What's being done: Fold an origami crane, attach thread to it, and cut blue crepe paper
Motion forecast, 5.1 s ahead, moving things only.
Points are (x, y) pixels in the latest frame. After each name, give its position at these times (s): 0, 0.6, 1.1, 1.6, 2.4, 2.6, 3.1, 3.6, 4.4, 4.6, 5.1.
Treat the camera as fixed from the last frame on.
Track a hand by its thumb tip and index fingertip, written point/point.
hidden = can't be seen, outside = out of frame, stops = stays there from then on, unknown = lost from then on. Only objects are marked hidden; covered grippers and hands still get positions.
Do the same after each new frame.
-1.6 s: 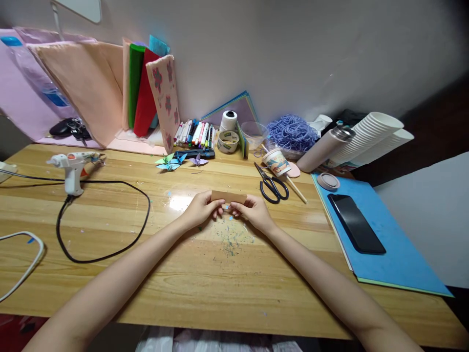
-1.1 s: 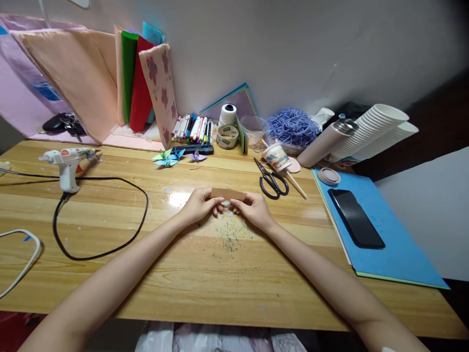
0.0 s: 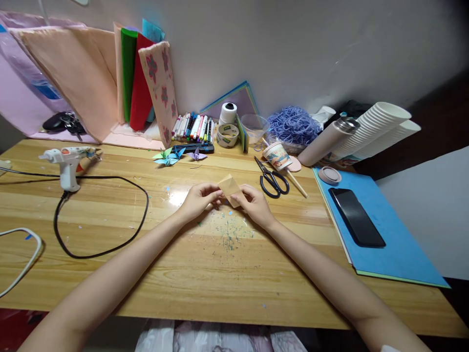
small tan origami paper: (229, 189) (226, 187) (228, 193) (227, 185) (232, 193) (229, 196) (230, 196) (231, 198) (223, 210) (225, 210) (226, 199)
left hand: (225, 193)/(224, 195) (221, 187)/(219, 196) (223, 193)/(222, 202) (223, 188)/(217, 192) (227, 197)/(221, 201) (223, 200)/(219, 205) (223, 202)/(226, 204) (228, 203)/(224, 207) (227, 199)/(225, 210) (229, 199)/(226, 207) (231, 200)/(230, 190)
right hand: (232, 196)/(231, 198) (229, 201)/(237, 208) (228, 208)/(228, 211) (236, 193)/(243, 182) (236, 202)/(232, 204) (231, 205)/(229, 209) (228, 204)/(232, 206) (228, 205)/(239, 211) (225, 208)/(231, 218) (227, 203)/(233, 216) (232, 197)/(231, 209)

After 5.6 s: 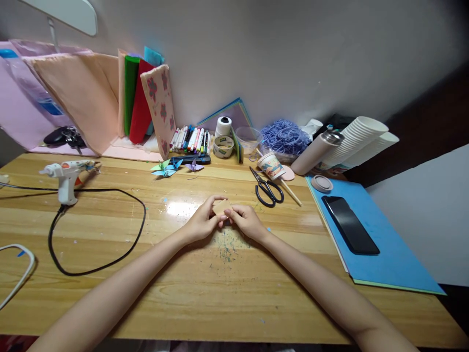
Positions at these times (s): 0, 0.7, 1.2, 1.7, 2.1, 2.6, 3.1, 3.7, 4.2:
small tan origami paper: (221, 208) (229, 209) (227, 213) (227, 216) (225, 213) (225, 218) stops
left hand: (228, 215)/(227, 200) (224, 207)/(228, 201) (224, 208)/(220, 219) (227, 209)/(228, 217) stops
right hand: (225, 210)/(230, 224) (230, 206)/(231, 201) (231, 207)/(229, 203) (232, 210)/(227, 208) (227, 210)/(227, 209) (233, 215)/(222, 210) (230, 214)/(222, 208) (230, 215)/(226, 213) (229, 209)/(230, 212)

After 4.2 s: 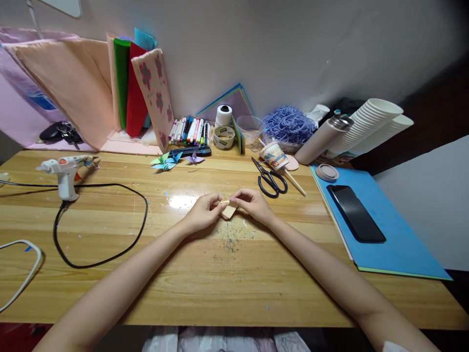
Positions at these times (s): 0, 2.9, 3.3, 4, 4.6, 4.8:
small tan origami paper: (229, 209) (228, 204) (228, 204) (226, 206) (223, 198) (224, 199)

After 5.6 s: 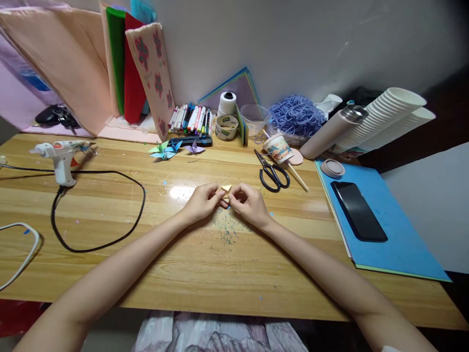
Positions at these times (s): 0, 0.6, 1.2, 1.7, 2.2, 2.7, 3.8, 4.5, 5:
left hand: (228, 192)/(225, 199) (228, 191)/(225, 197) (229, 195)/(227, 201) (230, 198)/(230, 203) (228, 197)/(226, 200) (230, 200)/(226, 204) (229, 195)/(233, 185) (226, 191)/(224, 183) (229, 198)/(226, 187)
right hand: (229, 197)/(231, 199) (228, 199)/(226, 196) (230, 195)/(229, 198) (228, 197)/(229, 199) (228, 197)/(237, 188) (229, 197)/(239, 189) (233, 198)/(229, 200) (230, 197)/(227, 196) (225, 197)/(229, 196)

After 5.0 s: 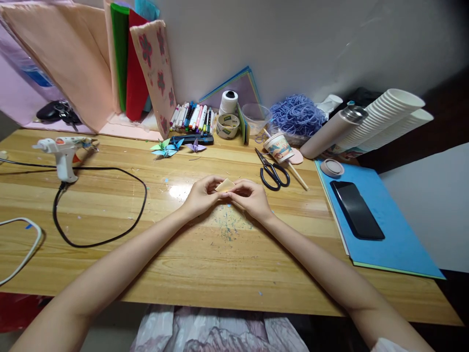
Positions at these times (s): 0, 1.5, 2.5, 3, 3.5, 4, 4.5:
small tan origami paper: (225, 186) (228, 192) (224, 194) (224, 194) (227, 197) (229, 197) (229, 192)
left hand: (231, 195)/(228, 184) (231, 197)/(230, 194) (231, 198)/(229, 194) (232, 198)/(231, 194) (230, 190)/(228, 193) (228, 192)/(229, 196) (231, 194)/(227, 181)

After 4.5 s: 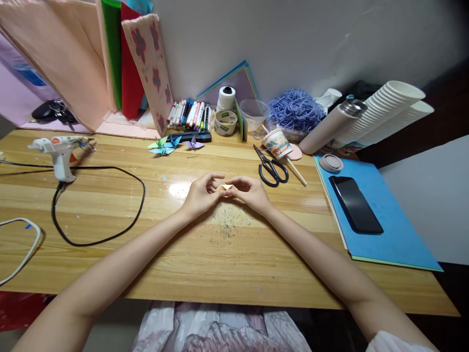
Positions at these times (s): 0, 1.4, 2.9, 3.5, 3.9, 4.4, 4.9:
small tan origami paper: (227, 189) (228, 188) (222, 195) (222, 189) (224, 193) (223, 194) (228, 200)
left hand: (229, 191)/(225, 178) (226, 188)/(227, 196) (222, 184)/(222, 194) (232, 196)/(227, 194) (223, 201)/(222, 199) (223, 199)/(233, 186) (229, 193)/(234, 197)
right hand: (227, 194)/(226, 185) (231, 188)/(226, 184) (224, 208)/(223, 189) (228, 198)/(224, 192) (226, 199)/(224, 193) (228, 198)/(219, 189) (232, 191)/(227, 186)

